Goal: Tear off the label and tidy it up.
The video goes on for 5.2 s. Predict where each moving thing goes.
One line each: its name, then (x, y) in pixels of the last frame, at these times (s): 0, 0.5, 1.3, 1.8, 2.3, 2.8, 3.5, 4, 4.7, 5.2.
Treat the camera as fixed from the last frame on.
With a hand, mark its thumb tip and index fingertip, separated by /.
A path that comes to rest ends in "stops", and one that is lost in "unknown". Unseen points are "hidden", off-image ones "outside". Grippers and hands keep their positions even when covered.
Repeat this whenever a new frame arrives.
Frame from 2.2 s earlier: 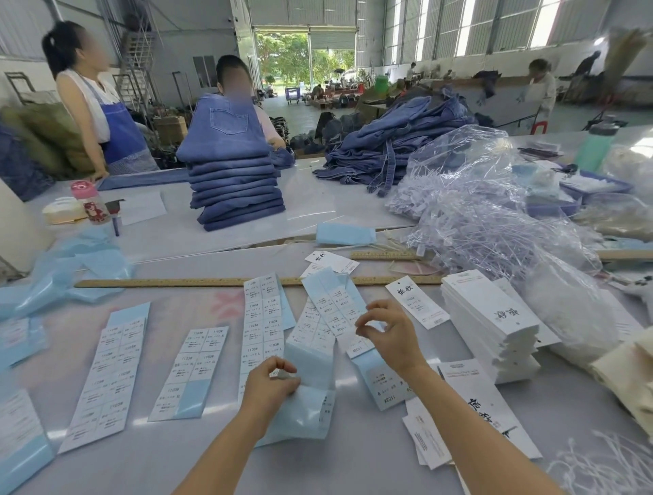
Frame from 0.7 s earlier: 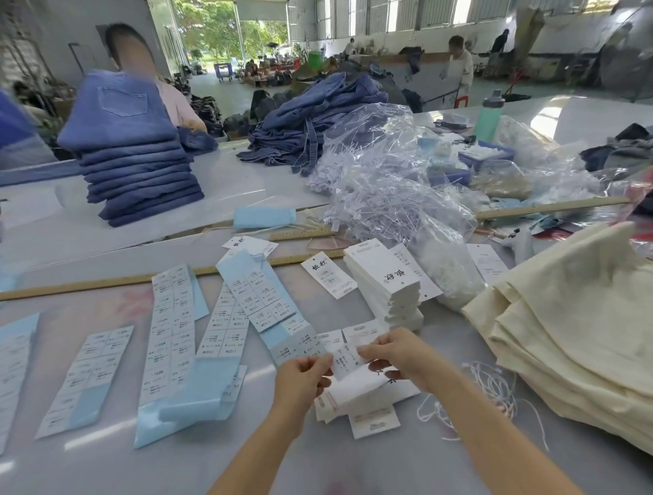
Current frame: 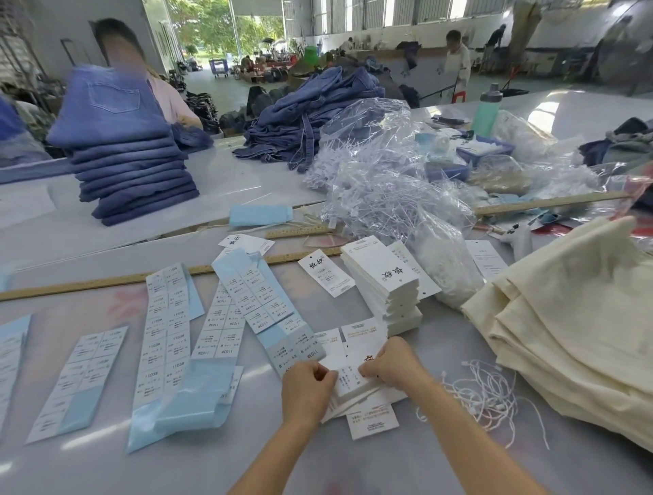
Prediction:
white hang tag with translucent cover: (352, 378) (349, 377) (348, 378) (356, 375) (371, 378) (366, 382) (349, 408) outside outside outside
small white printed sticker label: (349, 380) (346, 383) (347, 382) (349, 377) (352, 379) hidden hidden (336, 493) outside outside
white tag string: hidden hidden hidden hidden hidden hidden hidden hidden (480, 391) (454, 431)
left hand: (334, 369)/(335, 379) (336, 371)/(333, 383) (337, 368)/(319, 368) (364, 403)/(338, 359) (362, 395)/(334, 364) (343, 368)/(335, 378) (340, 379)/(335, 391) (340, 420)/(337, 427) (279, 434)/(276, 451) (223, 490)/(242, 490)
right hand: (362, 370)/(381, 366) (360, 370)/(379, 368) (351, 356)/(379, 344) (348, 386)/(371, 356) (396, 397)/(392, 383) (383, 400)/(374, 380) (345, 370)/(332, 385) (328, 438)/(327, 463) (496, 371)/(490, 379) (259, 479)/(255, 442)

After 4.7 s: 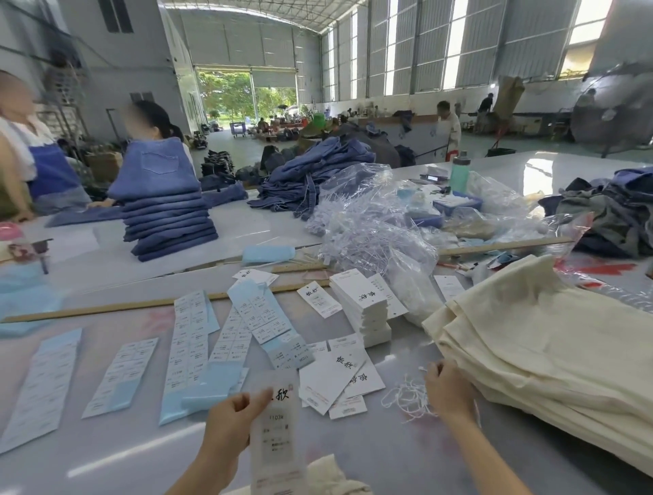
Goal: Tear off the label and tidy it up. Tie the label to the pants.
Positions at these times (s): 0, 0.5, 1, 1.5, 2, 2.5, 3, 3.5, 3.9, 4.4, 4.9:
white hang tag with translucent cover: (274, 431) (243, 431) outside outside outside outside outside outside outside outside outside
small white printed sticker label: (274, 447) (243, 455) outside outside outside outside outside outside hidden hidden hidden
white tag string: (428, 383) (398, 399) (353, 424) (281, 463) (256, 463) outside outside outside outside outside outside
folded cream pants: (324, 480) (324, 480) (324, 480) (324, 480) (324, 480) (324, 480) (324, 480) (324, 480) (324, 480) outside outside
left hand: (274, 393)/(271, 409) (237, 409)/(248, 413) outside outside outside outside outside outside outside outside (345, 481)/(347, 476)
right hand: (439, 366)/(437, 374) (259, 417)/(258, 397) outside (249, 479)/(242, 471) (251, 436)/(247, 427) outside outside outside outside outside outside

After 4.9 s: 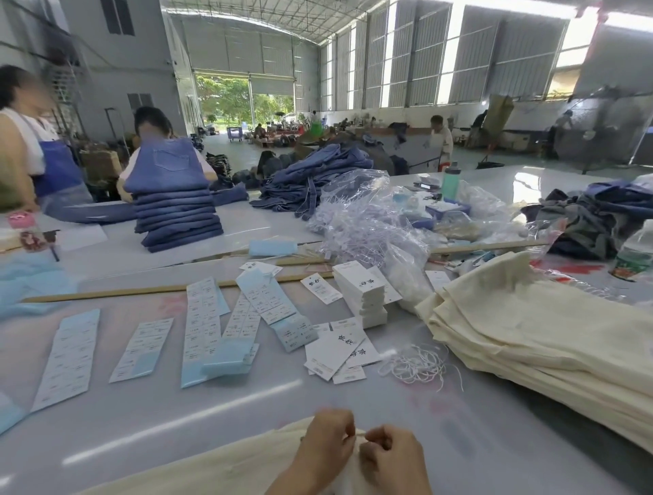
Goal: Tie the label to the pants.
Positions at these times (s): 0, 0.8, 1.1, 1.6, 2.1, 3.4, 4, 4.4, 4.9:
white hang tag with translucent cover: outside (351, 476) (350, 474) (345, 469) (340, 478) (338, 473) (351, 473) stops
white tag string: (359, 436) (357, 433) (354, 433) (350, 429) (333, 445) (335, 414) (344, 417) stops
folded cream pants: (270, 466) (268, 456) (270, 454) (266, 450) (245, 474) stops
left hand: (349, 425)/(350, 423) (350, 417)/(355, 422) (350, 411)/(349, 413) (347, 419)/(346, 419) (332, 425)/(330, 427) (335, 417)/(334, 416) (345, 412)/(343, 409) (346, 406)/(348, 406) (342, 411)/(323, 405)
right hand: (362, 453)/(361, 445) (351, 439)/(372, 435) (346, 435)/(370, 433) (353, 444)/(364, 430) (346, 445)/(359, 436) (339, 414)/(330, 407) (347, 412)/(344, 410) stops

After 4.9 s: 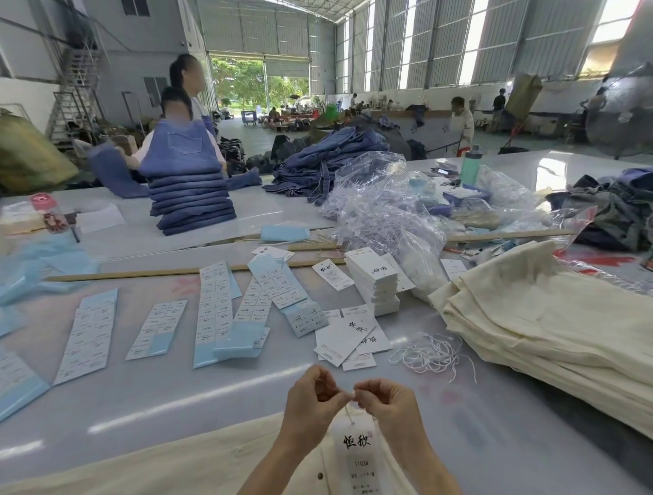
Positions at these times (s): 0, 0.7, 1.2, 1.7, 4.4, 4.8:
white hang tag with translucent cover: (359, 457) (360, 457) (360, 469) (364, 479) hidden hidden
folded cream pants: (250, 459) (250, 459) (250, 459) (250, 459) outside outside
left hand: (351, 398)/(332, 392) (349, 393)/(336, 391) (344, 397)/(344, 398) (343, 401)/(343, 402) unknown
right hand: (355, 395)/(353, 393) (347, 397)/(346, 394) (345, 405)/(341, 399) (345, 406)/(343, 404) (525, 456)/(544, 393) outside

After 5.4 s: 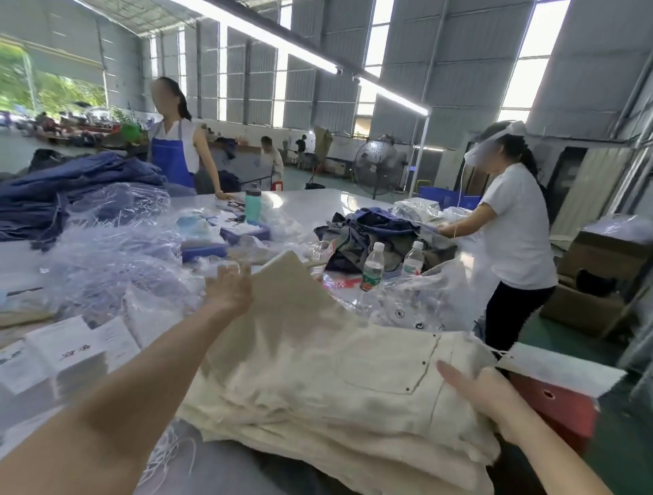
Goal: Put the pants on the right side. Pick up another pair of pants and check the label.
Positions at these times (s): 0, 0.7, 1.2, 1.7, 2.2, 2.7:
folded cream pants: (342, 362) (330, 358) (327, 355) hidden hidden hidden
left hand: (252, 292)/(245, 266) (258, 390)/(265, 368) (227, 428)/(241, 393) unknown
right hand: (441, 361)/(459, 383) (377, 372)/(394, 349) (374, 371)/(392, 353) outside unknown

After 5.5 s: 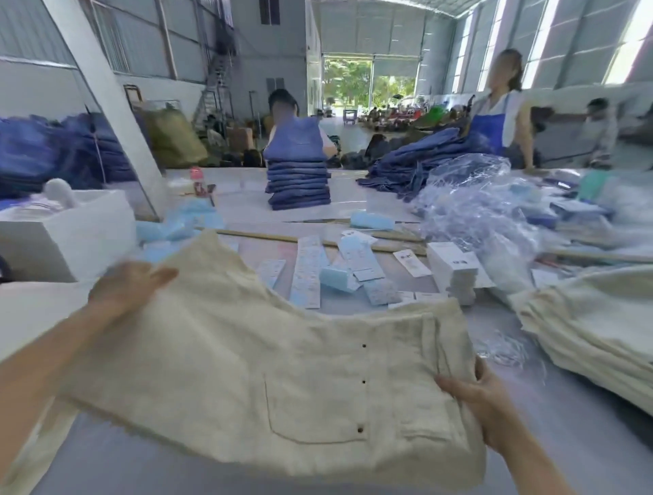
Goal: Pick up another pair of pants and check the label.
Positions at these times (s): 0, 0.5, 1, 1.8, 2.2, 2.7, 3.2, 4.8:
folded cream pants: (281, 373) (290, 413) (276, 399) (298, 385) (297, 383) (295, 387) (295, 389) (289, 364)
left hand: (173, 278)/(155, 285) (148, 393)/(136, 384) (386, 428)/(391, 424) (382, 412)/(376, 423) (400, 423)/(366, 415) (373, 430)/(366, 423) (368, 433)/(369, 422) (245, 365)/(239, 331)
right hand: (434, 380)/(440, 355) (436, 423)/(454, 398) (411, 419)/(428, 424) (406, 428)/(409, 441) (372, 455)/(372, 459) (395, 431)/(410, 421) (376, 434)/(394, 436) (377, 386)/(412, 336)

